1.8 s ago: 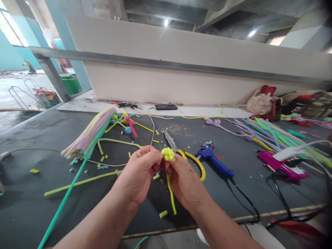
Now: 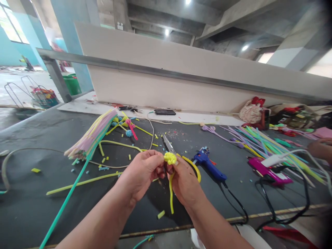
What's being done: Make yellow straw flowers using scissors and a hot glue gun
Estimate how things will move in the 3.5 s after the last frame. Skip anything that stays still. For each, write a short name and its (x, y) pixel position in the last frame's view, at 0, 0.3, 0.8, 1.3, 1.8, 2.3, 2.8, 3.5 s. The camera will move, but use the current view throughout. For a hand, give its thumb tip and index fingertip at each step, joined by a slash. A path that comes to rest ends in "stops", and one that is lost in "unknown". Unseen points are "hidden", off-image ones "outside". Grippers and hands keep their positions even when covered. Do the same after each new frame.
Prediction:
yellow pipe-cleaner flower: (170, 159) (171, 158) (171, 165) (174, 171) (173, 174) (172, 172) (174, 163) (170, 161)
left hand: (168, 159)/(165, 163) (165, 158)/(165, 162) (164, 163)/(167, 169) (164, 170)/(171, 174) (162, 175)/(173, 183) (165, 173)/(169, 177) (170, 170)/(173, 160) (168, 164)/(170, 160)
right hand: (172, 158)/(171, 168) (171, 157)/(172, 169) (170, 164)/(180, 174) (173, 169)/(184, 179) (173, 174)/(183, 182) (170, 173)/(178, 180) (172, 161)/(173, 173) (169, 166)/(170, 177)

